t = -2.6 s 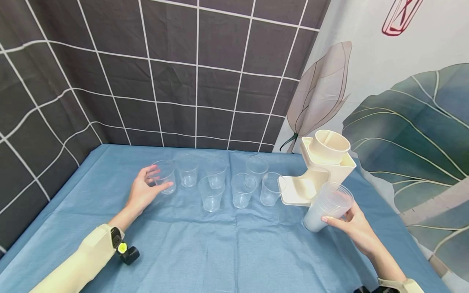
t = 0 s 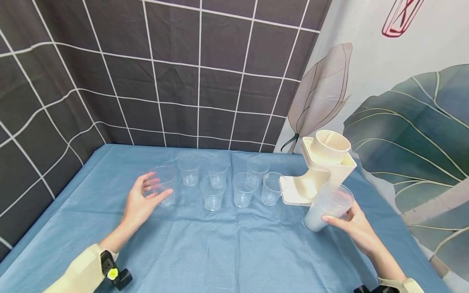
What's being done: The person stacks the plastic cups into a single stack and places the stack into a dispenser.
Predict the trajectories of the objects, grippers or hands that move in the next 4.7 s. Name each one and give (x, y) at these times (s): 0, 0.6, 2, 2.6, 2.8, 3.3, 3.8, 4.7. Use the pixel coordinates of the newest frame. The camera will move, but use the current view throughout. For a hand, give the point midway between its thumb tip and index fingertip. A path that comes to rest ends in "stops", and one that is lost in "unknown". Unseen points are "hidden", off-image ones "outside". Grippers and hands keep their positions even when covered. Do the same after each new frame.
clear plastic cup: (165, 186) (171, 187) (189, 188) (203, 189) (209, 190) (219, 190) (233, 191) (258, 194)
left hand: (164, 181) (173, 182) (193, 183) (207, 184) (212, 184) (222, 187) (235, 187) (264, 192)

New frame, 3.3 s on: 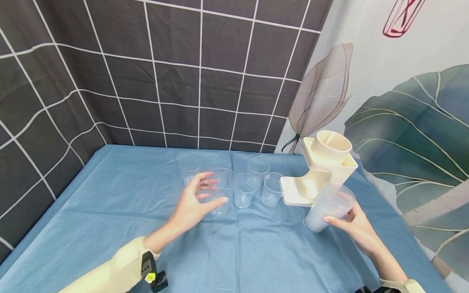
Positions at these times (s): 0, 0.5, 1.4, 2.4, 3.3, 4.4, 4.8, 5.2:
clear plastic cup: (220, 190) (234, 192) (259, 195) (283, 200) (302, 197) (318, 187) (321, 183) (325, 179)
left hand: (223, 187) (236, 188) (265, 193) (287, 197) (306, 195) (318, 186) (320, 182) (324, 177)

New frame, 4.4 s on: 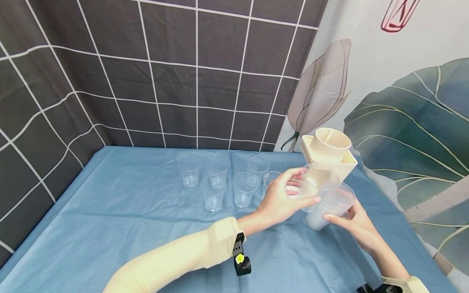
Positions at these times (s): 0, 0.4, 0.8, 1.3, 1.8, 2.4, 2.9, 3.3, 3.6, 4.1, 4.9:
clear plastic cup: (317, 186) (320, 181) (324, 177) (331, 174) (341, 171) (352, 172) (350, 173) (349, 176) (348, 179) (346, 183) (344, 188)
left hand: (317, 184) (320, 180) (323, 175) (326, 169) (334, 165) (344, 169) (345, 172) (343, 170) (344, 171) (342, 173) (341, 182)

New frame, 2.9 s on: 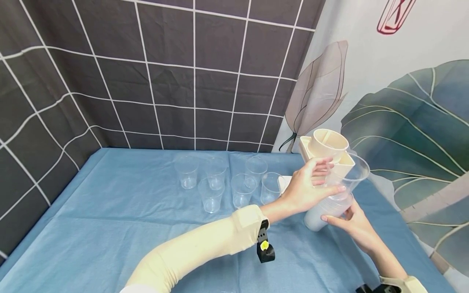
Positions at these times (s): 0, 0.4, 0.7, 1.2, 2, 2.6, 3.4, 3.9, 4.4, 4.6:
clear plastic cup: (348, 174) (347, 177) (346, 180) (344, 184) (341, 189) (340, 194) (338, 198) stops
left hand: (343, 173) (341, 170) (342, 172) (340, 174) (339, 182) (338, 187) stops

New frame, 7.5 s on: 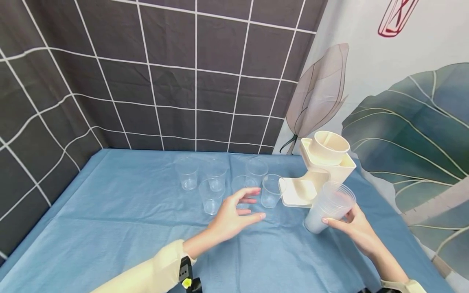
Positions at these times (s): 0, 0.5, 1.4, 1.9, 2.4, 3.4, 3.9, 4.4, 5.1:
left hand: (266, 203) (246, 187) (212, 169) (195, 163) (190, 163) (186, 165) (188, 168) stops

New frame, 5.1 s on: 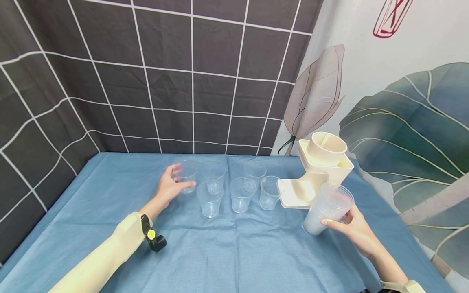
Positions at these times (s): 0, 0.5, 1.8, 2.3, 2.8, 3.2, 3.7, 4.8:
clear plastic cup: (186, 177) (186, 177) (183, 180) (182, 179) (184, 176) (183, 173) (182, 171) (188, 168)

